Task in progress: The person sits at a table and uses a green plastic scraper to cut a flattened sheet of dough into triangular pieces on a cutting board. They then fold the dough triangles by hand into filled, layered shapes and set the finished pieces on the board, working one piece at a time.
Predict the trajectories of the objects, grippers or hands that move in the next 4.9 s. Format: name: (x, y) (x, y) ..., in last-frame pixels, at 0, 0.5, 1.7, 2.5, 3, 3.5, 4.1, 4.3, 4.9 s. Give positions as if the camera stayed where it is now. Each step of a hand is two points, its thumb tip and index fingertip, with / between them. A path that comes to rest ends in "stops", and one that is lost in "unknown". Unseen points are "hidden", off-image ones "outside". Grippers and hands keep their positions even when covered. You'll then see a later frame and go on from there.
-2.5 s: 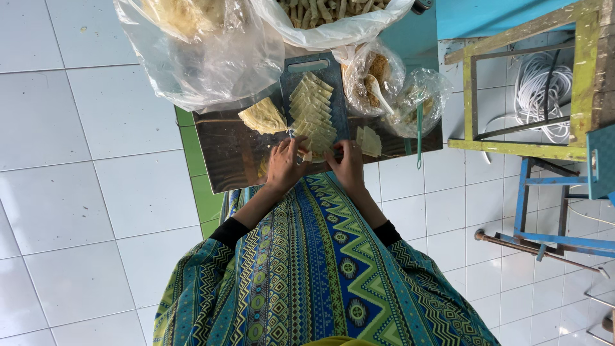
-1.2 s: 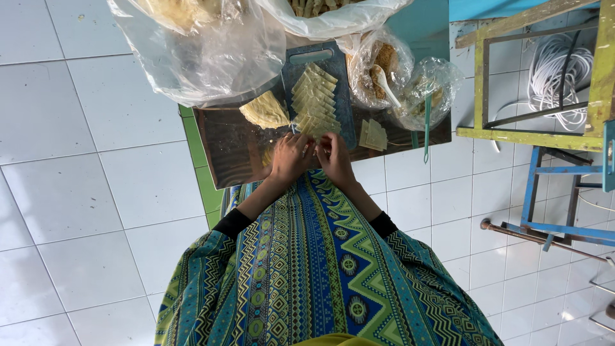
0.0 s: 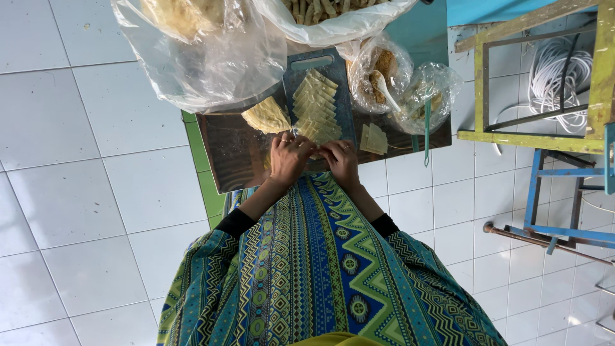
white plastic spoon: (385, 91) (385, 91) (385, 91) (362, 79) (362, 79) (361, 95) (319, 135) (319, 139) (381, 80)
thin yellow dough wrapper: (316, 154) (318, 150) (375, 43) hidden hidden hidden hidden hidden hidden
left hand: (311, 151)/(313, 148) (312, 147)/(315, 141) (315, 137)/(309, 131) (298, 132)/(294, 131) (295, 134)/(291, 124) (299, 140)/(291, 128) (303, 138)/(294, 130) (304, 137)/(296, 129) (299, 141)/(299, 128)
right hand: (322, 150)/(324, 146) (324, 147)/(326, 143) (384, 46)/(384, 43) (371, 87)/(372, 81) (366, 79)/(368, 73) (369, 102)/(367, 98) (332, 144)/(331, 137) (334, 146)/(332, 138) (387, 92)/(388, 86)

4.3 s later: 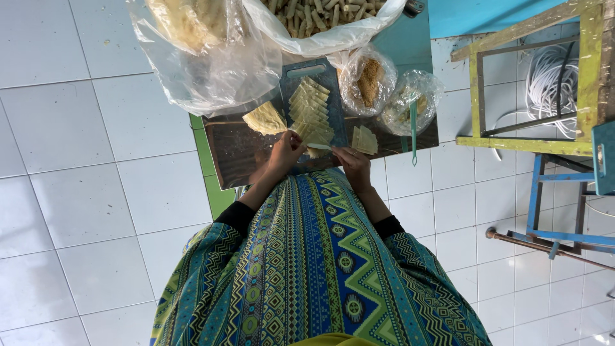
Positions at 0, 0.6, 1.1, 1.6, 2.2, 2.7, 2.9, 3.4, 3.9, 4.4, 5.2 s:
white plastic spoon: (321, 146) (381, 90) (372, 90) (372, 90) (372, 90) (372, 90) (372, 90) (372, 90) (372, 90) (372, 90) (377, 84)
thin yellow dough wrapper: (315, 150) (314, 146) (314, 146) (313, 147) (312, 147) (311, 147) (314, 148) (317, 146) (321, 139) (321, 136) hidden
left hand: (307, 145)/(299, 138) (302, 149)/(302, 136) (308, 159)/(305, 135) (305, 155)/(306, 153) (310, 160)/(309, 148) (309, 148)/(305, 145) (307, 145)/(304, 144) (311, 142)/(304, 139) (311, 137)/(309, 136) (307, 147)/(301, 142) (314, 135)/(310, 133)
right hand: (336, 154)/(334, 146) (387, 102)/(389, 95) (324, 152)/(333, 151) (317, 157)/(318, 147) (315, 150)/(319, 146) (315, 149)/(318, 146) (319, 148)/(320, 143) (318, 146)/(323, 145) (324, 140)/(325, 137) (327, 143)/(326, 136) (378, 83)/(383, 79)

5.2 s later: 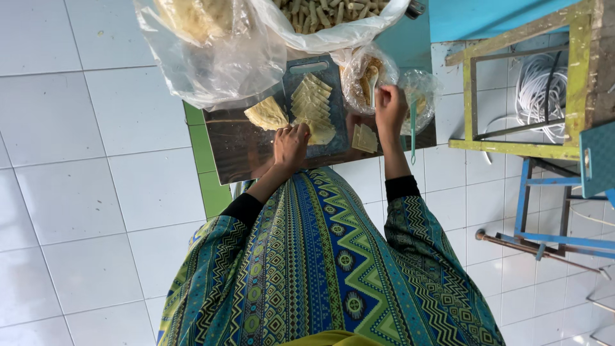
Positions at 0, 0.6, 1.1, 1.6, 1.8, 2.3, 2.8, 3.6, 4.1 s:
white plastic spoon: (373, 86) (373, 90) (372, 94) (372, 95) (372, 98) (369, 103) (375, 100) (320, 143) (337, 131)
left hand: (309, 136)/(305, 134) (311, 145)/(305, 135) (307, 143)/(302, 139) (306, 143)/(300, 140) (305, 144)/(300, 140) stops
right hand: (374, 86)/(379, 83) (382, 101)/(381, 95) (381, 103)/(382, 98) (384, 104)/(384, 100) (383, 108)/(385, 103) (379, 110)/(380, 105) (386, 113)/(386, 108) (339, 151)/(337, 145) (355, 142)/(353, 137)

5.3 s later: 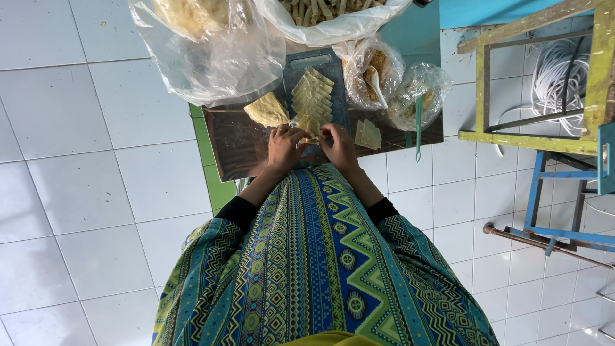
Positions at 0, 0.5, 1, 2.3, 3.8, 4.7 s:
left hand: (305, 146)/(309, 137) (307, 134)/(306, 135) (309, 141)/(310, 135) (305, 133)/(307, 132) (305, 130)/(302, 122) (308, 134)/(304, 124)
right hand: (319, 138)/(323, 129) (316, 142)/(318, 135) (318, 141)/(319, 132) (316, 133)/(317, 128) (380, 81)/(387, 78) (388, 92)/(389, 86)

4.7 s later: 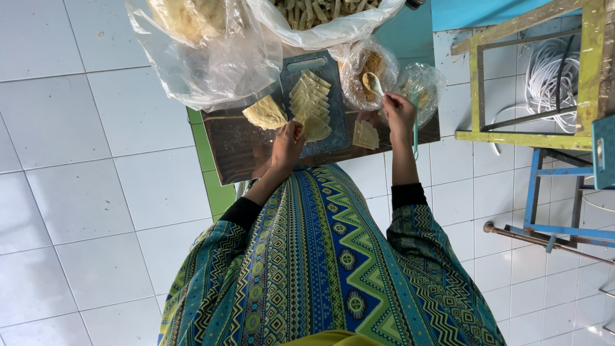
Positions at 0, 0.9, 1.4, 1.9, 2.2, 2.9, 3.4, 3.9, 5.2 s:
white plastic spoon: (377, 86) (318, 132) (380, 94) (368, 96) stops
left hand: (304, 137)/(300, 127) (301, 138)/(298, 127) (305, 146)/(303, 130) (299, 152)/(305, 140) (304, 154)/(305, 141) (307, 138)/(300, 132) (306, 143)/(307, 139) (308, 135)/(303, 134) (302, 131)/(303, 129)
right hand: (382, 94)/(384, 88) (335, 139)/(333, 134) (388, 106)/(390, 101) (324, 142)/(330, 141) (317, 147)/(318, 137) (313, 143)/(317, 136) (315, 141)/(318, 138) (318, 137)/(321, 133) (314, 128)/(317, 124)

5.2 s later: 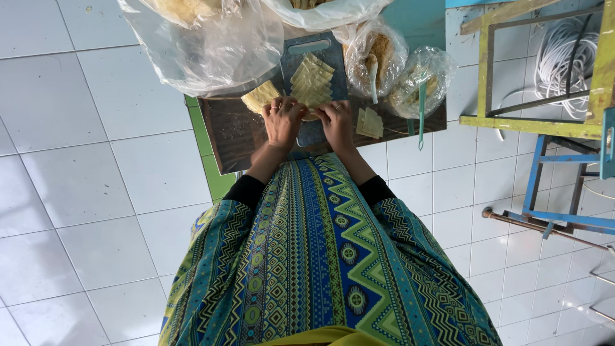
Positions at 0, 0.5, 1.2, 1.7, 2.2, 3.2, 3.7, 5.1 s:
white plastic spoon: (373, 77) (373, 77) (373, 77) (373, 77) (373, 77) (373, 77) (373, 71) (326, 111)
thin yellow dough wrapper: (311, 113) (312, 112) (311, 114) (311, 114) (337, 112) hidden hidden hidden
right hand: (315, 110)/(318, 105) (318, 110)/(318, 104) (317, 115)/(317, 111) (318, 119)/(316, 111) (343, 116)/(339, 108) (383, 78)/(383, 75) (374, 82)/(377, 78) (343, 119)/(343, 115)

